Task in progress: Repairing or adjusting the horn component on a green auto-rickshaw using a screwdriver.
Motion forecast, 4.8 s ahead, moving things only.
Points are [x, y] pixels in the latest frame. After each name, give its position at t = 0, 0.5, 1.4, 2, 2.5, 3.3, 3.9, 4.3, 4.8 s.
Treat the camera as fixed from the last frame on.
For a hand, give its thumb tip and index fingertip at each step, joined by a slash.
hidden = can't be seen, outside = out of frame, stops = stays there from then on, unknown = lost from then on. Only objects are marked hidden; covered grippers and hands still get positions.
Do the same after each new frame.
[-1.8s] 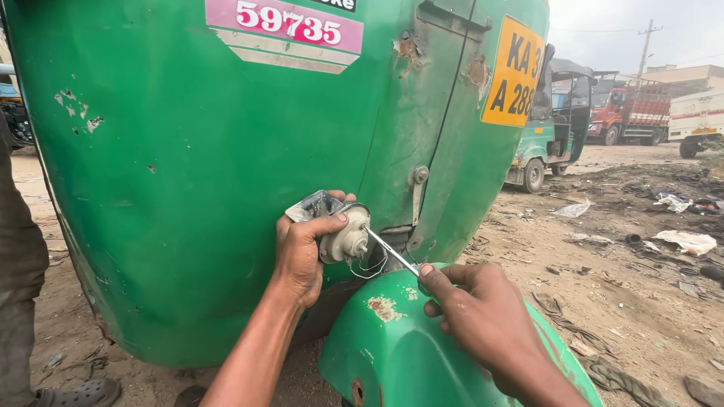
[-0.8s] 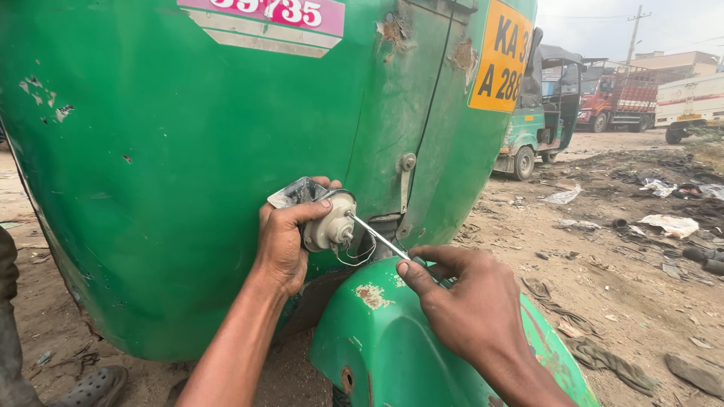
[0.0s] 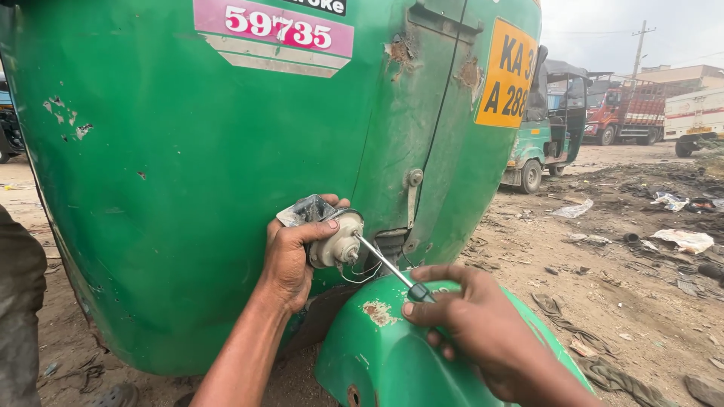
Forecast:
green-handled screwdriver: [415, 291] [415, 284] [411, 279] [408, 279] [410, 269] [408, 277] [409, 283] [408, 273] [402, 278]
right hand: [404, 296]/[408, 287] [402, 295]/[417, 271] [404, 285]/[419, 266] [407, 275]/[415, 284] [408, 278]/[422, 263] [410, 267]/[418, 275] [416, 266]/[412, 288] [408, 285]/[416, 271] [400, 278]/[410, 272]

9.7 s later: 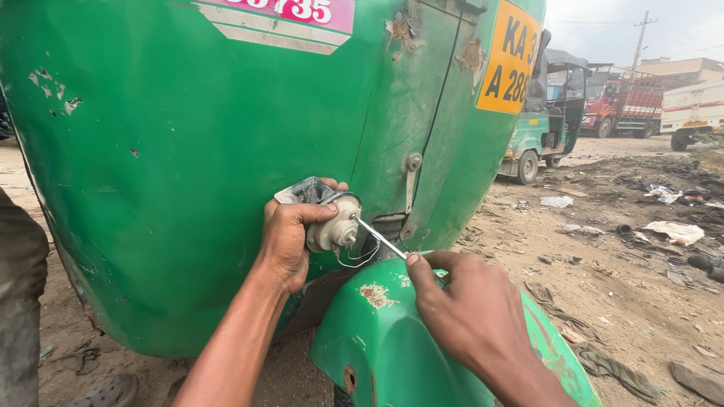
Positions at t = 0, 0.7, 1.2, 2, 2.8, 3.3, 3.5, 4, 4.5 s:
right hand: [406, 260]/[421, 258] [403, 262]/[418, 255] [403, 264]/[420, 251] [397, 269]/[417, 246] [405, 258]/[420, 263] [401, 263]/[420, 250] [401, 263]/[421, 247] stops

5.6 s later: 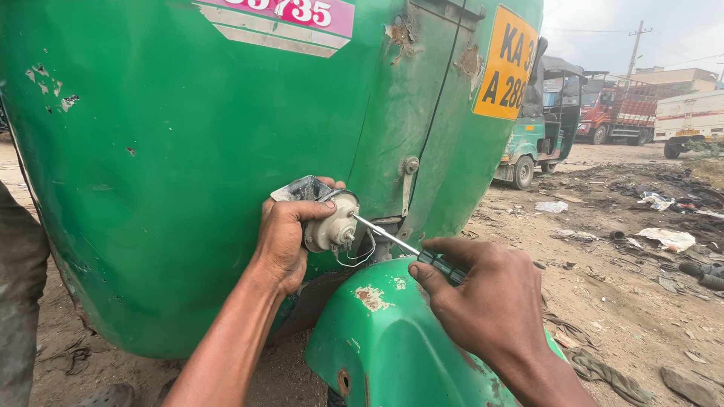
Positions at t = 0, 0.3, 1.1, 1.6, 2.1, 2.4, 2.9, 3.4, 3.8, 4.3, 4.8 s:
green-handled screwdriver: [423, 257] [420, 259] [409, 267] [409, 270] [420, 272] [409, 268] [410, 270] [417, 271] [413, 262] stops
left hand: [329, 207]/[336, 189] [332, 210]/[340, 192] [329, 218]/[336, 191] [332, 218]/[339, 195] [333, 221]/[337, 202] [331, 219]/[339, 196] stops
right hand: [417, 271]/[431, 244] [409, 264]/[426, 254] [402, 270]/[407, 279] [400, 272]/[408, 278] [411, 285]/[415, 259] [407, 273]/[410, 260] [411, 264]/[405, 277] [408, 285]/[414, 261] [412, 285]/[414, 260] [417, 265]/[427, 267] [404, 268]/[410, 253]

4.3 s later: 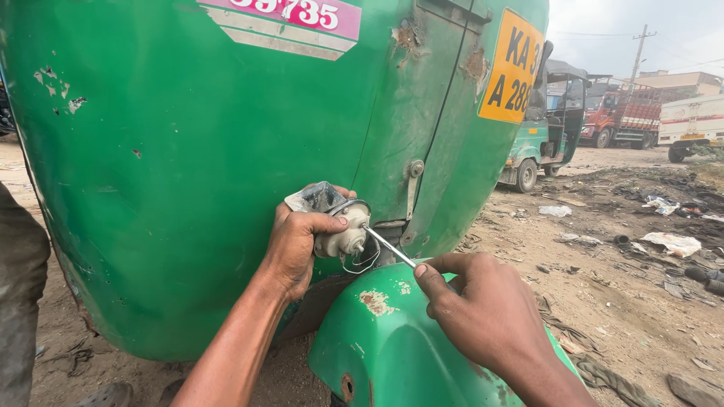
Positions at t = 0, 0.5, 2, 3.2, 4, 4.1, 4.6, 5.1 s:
right hand: [422, 274]/[431, 275] [409, 277]/[414, 261] [410, 282]/[416, 253] [418, 272]/[420, 255] [421, 265]/[432, 272] [421, 267]/[430, 267] [417, 271]/[424, 256] [415, 265]/[411, 284]

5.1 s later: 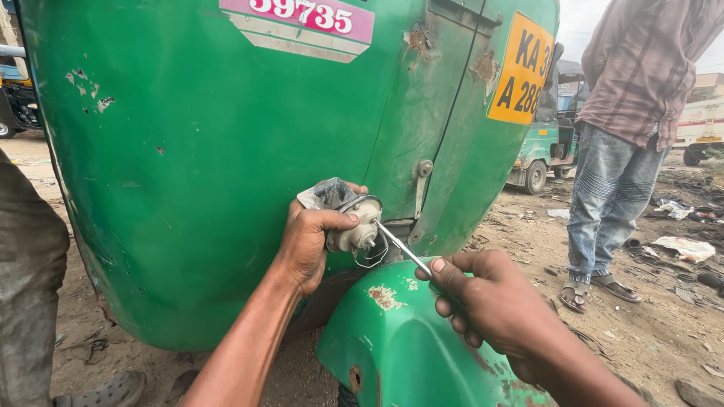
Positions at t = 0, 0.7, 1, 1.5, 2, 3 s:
small horn with metal bracket: [345, 216] [342, 212] [343, 211] [341, 209] [343, 206] [349, 256]
green-handled screwdriver: [432, 276] [428, 279] [428, 280] [426, 280] [428, 273] [464, 258]
left hand: [350, 221]/[360, 197] [347, 219]/[356, 191] [347, 218]/[359, 190] [346, 218]/[358, 186] [345, 213]/[354, 182] [353, 284]/[357, 232]
right hand: [430, 265]/[425, 284] [426, 261]/[413, 284] [429, 259]/[412, 285] [429, 257]/[410, 284] [431, 252]/[415, 278] [440, 260]/[457, 254]

